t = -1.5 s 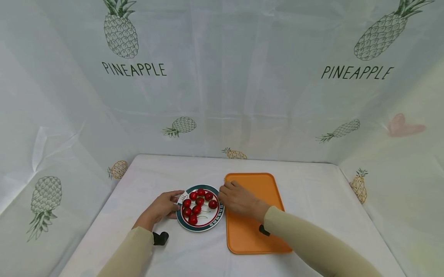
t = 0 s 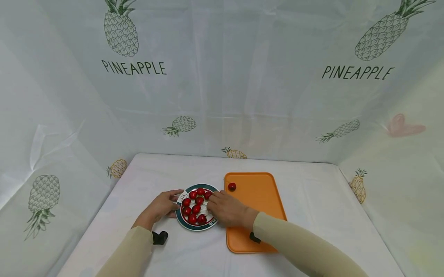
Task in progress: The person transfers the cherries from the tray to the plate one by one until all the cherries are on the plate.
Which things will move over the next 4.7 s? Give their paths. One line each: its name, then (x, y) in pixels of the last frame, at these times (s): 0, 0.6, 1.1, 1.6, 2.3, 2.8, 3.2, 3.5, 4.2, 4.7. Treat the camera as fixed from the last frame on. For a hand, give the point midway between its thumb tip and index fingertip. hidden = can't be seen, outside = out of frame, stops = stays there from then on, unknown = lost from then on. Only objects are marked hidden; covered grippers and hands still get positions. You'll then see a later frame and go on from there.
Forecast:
red cherry: (232, 187) (232, 187) (232, 187) (232, 187) (232, 187) (232, 187) (232, 187) (232, 187) (230, 177) (225, 179)
right hand: (210, 216) (226, 188) (228, 185) (230, 187) (244, 188) (238, 184) (243, 184) (243, 186) (243, 182) (238, 184)

